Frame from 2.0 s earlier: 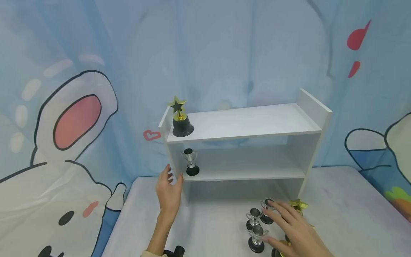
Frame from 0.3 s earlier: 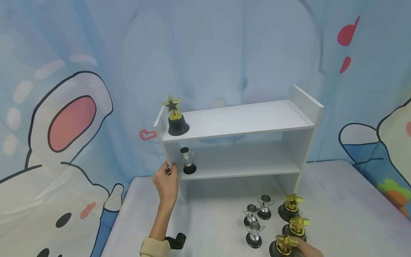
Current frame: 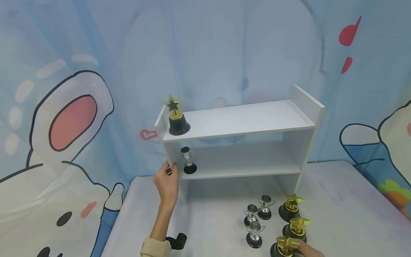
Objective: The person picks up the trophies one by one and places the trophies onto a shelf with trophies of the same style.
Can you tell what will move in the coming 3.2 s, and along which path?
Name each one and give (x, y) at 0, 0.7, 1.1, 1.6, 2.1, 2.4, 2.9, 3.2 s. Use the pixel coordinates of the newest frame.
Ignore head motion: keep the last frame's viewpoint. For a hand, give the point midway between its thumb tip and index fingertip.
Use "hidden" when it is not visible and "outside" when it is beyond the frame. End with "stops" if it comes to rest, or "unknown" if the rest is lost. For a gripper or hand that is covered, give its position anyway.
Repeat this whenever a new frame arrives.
gold star trophy: hidden (282, 243) (268, 226) (251, 202) (236, 171) (224, 149) (211, 130) (207, 126)

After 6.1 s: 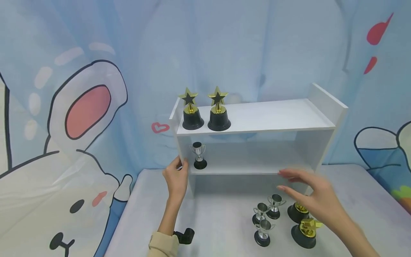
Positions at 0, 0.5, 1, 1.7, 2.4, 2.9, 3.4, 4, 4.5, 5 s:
gold star trophy: (306, 232) (306, 232) (306, 232) (308, 232) (308, 233) (310, 236) (310, 234) (309, 229) (303, 222) (300, 217)
right hand: (288, 179) (311, 200) (318, 211) (313, 230) (314, 233) (315, 236) (316, 233) (315, 227) (311, 220) (306, 218)

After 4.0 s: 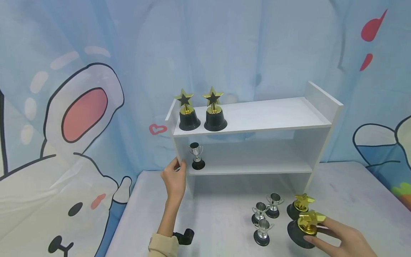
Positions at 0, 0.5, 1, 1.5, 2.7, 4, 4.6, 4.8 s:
gold star trophy: (306, 228) (299, 221) (295, 216) (289, 206) (268, 154) (251, 116) (247, 110) (246, 109)
right hand: (314, 225) (309, 218) (304, 216) (300, 208) (280, 160) (259, 120) (254, 113) (253, 112)

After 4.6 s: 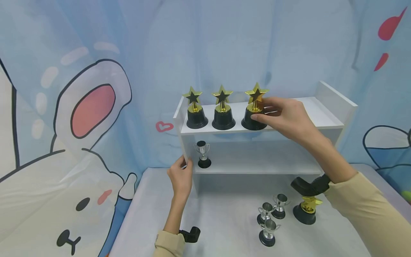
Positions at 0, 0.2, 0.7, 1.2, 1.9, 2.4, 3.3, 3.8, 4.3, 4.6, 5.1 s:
right hand: (264, 113) (263, 111) (266, 111) (287, 120) (311, 157) (316, 178) (316, 195) (314, 201) (314, 204) (315, 205) (319, 208)

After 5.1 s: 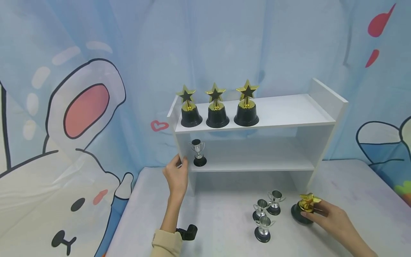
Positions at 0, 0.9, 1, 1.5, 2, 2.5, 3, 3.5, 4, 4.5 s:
gold star trophy: (306, 208) (306, 205) (307, 204) (303, 189) (299, 170) (301, 150) (299, 122) (291, 108) (286, 102) (283, 101)
right hand: (313, 204) (314, 203) (315, 202) (313, 189) (310, 173) (313, 155) (310, 127) (298, 111) (295, 105) (292, 103)

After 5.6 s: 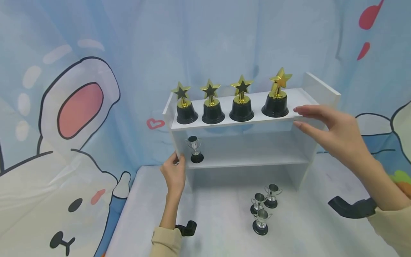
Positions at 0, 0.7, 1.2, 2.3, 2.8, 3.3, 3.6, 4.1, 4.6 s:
small silver cup trophy: (261, 222) (261, 222) (261, 222) (262, 221) (261, 222) (261, 221) (258, 219) (248, 203) (238, 176)
right hand: (305, 118) (299, 151) (294, 183) (273, 210) (269, 211) (268, 211) (264, 208) (256, 194) (246, 167)

